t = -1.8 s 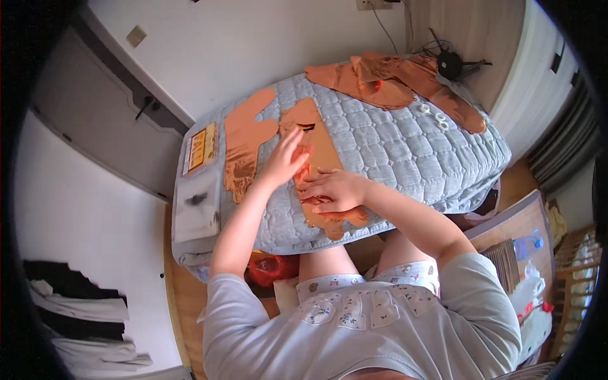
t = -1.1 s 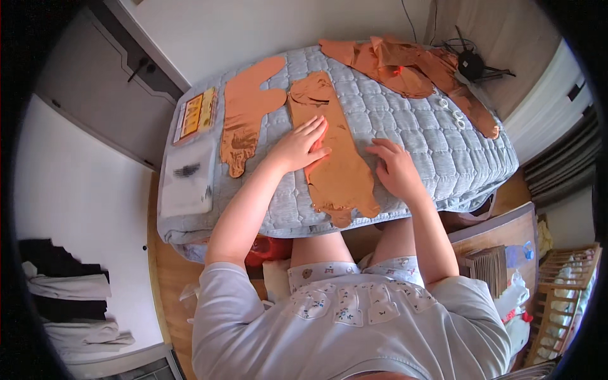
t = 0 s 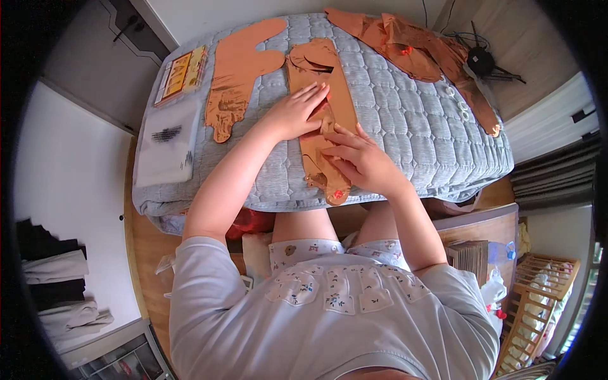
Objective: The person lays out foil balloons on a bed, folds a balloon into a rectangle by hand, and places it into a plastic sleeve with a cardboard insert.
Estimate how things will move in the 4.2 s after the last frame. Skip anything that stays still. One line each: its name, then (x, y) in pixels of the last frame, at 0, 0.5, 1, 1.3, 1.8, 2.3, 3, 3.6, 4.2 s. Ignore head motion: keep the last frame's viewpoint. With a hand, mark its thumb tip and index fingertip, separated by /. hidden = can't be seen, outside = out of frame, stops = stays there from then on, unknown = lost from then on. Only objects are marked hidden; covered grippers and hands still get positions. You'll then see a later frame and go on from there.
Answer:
copper foil balloon: (327, 123) (327, 122) (330, 121) (328, 121) (326, 121) (326, 122) (340, 143) stops
left hand: (316, 118)/(326, 86) (324, 122)/(325, 86) (324, 127)/(326, 86) (326, 129)/(327, 86) (327, 128)/(327, 89) (330, 131)/(326, 88) (337, 156)/(349, 118) (316, 211)/(343, 160) (316, 181)/(341, 164)
right hand: (338, 163)/(327, 151) (341, 153)/(334, 140) (342, 150)/(342, 127) (344, 162)/(341, 115) (346, 176)/(335, 104) (355, 149)/(348, 111) (370, 184)/(354, 162) (371, 184)/(354, 170) (372, 182)/(359, 153)

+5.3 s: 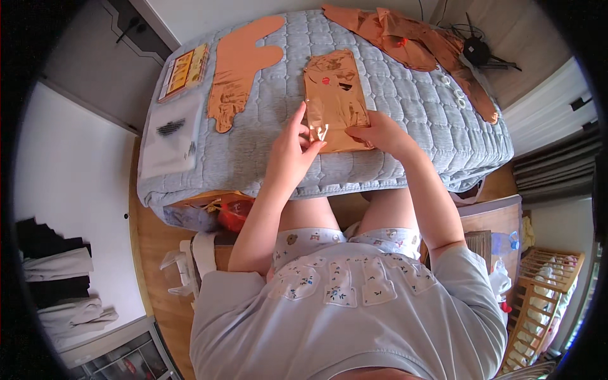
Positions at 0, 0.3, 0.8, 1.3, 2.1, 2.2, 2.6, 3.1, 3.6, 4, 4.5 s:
copper foil balloon: (337, 106) (338, 105) (338, 105) (337, 104) (337, 105) (337, 104) (337, 104) (339, 107) (341, 113) (342, 115) (340, 122)
left hand: (323, 143)/(305, 106) (328, 152)/(319, 119) (339, 183)/(342, 145) (340, 184)/(346, 150) (339, 184)/(345, 151) (339, 184)/(345, 151) (339, 184)/(345, 150) (331, 171)/(340, 151) (315, 172)/(322, 169) (324, 178)/(324, 133) (318, 178)/(326, 127)
right hand: (348, 131)/(348, 128) (349, 132)/(349, 126) (363, 140)/(361, 121) (372, 145)/(373, 131) (369, 150)/(376, 146) (370, 150)/(377, 145) (376, 147)/(378, 135) (372, 167)/(364, 152) (375, 169)/(376, 165) (372, 178)/(371, 156) (365, 172)/(365, 131)

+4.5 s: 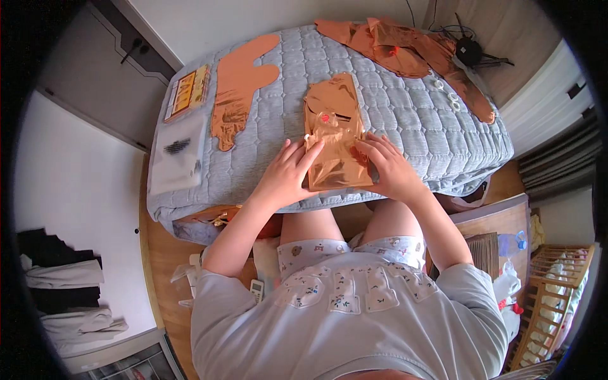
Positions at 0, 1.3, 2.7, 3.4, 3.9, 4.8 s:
copper foil balloon: (335, 136) (334, 121) (340, 114) (342, 116) (342, 116) (331, 117)
left hand: (318, 191)/(322, 141) (321, 156)/(323, 146) (340, 134)/(335, 102) (342, 137)/(333, 104) (341, 136)/(332, 102) (312, 155)/(304, 103)
right hand: (362, 182)/(359, 143) (357, 155)/(350, 142) (361, 126)/(366, 101) (367, 140)/(361, 125) (357, 146)/(347, 106) (360, 151)/(346, 102)

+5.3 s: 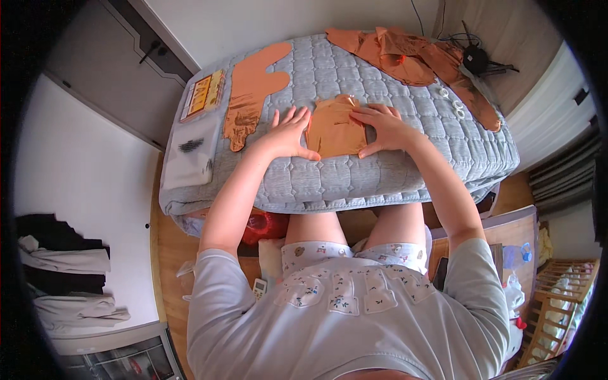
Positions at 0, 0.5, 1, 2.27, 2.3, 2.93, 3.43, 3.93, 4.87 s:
copper foil balloon: (336, 127) (340, 147) (345, 144) (351, 153) (351, 154) (350, 152) (349, 152) stops
left hand: (315, 165)/(306, 111) (341, 192)/(346, 157) (335, 177)/(343, 151) (343, 139)/(352, 116) (343, 139)/(352, 117) (343, 141)/(353, 117) (344, 140)/(353, 117) (344, 139)/(352, 117) (351, 137)/(361, 116)
right hand: (364, 160)/(352, 114) (371, 191)/(358, 137) (370, 163)/(361, 139) (363, 126)/(359, 116) (363, 127)/(359, 117) (370, 131)/(360, 122) (367, 132)/(358, 124) (367, 132)/(359, 125) (366, 137)/(359, 131)

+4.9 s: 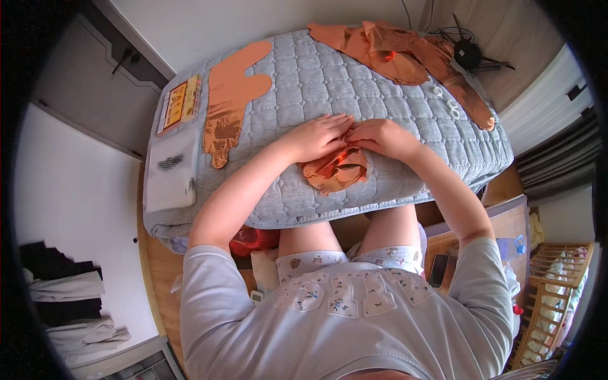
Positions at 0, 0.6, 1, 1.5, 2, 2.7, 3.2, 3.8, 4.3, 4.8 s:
right hand: (360, 143)/(352, 138) (364, 159)/(351, 150) (371, 152)/(356, 141) (360, 138)/(349, 129) (361, 142)/(351, 134) (360, 147)/(354, 141) (358, 157)/(355, 150) (349, 167)/(341, 155) (337, 167)/(335, 156) (360, 166)/(353, 152)

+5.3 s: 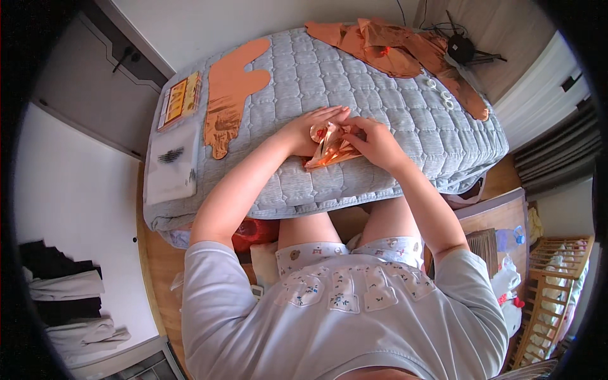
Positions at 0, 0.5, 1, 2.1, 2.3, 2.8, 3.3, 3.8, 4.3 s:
copper foil balloon: (333, 146) (328, 143) (335, 149) (317, 152) (313, 157) (337, 144) (332, 151) (327, 149) (327, 148)
left hand: (335, 142)/(348, 109) (324, 120)/(342, 108) (323, 141)/(333, 117) (317, 139)/(329, 120) (312, 141)/(320, 121) (323, 140)/(330, 118) (320, 140)/(328, 116) (298, 166)/(315, 129) (298, 178)/(298, 168)
right hand: (349, 136)/(345, 124) (342, 133)/(348, 120) (352, 130)/(347, 121) (319, 163)/(329, 136) (324, 157)/(327, 139) (350, 169)/(340, 160) (342, 147)/(335, 138) stops

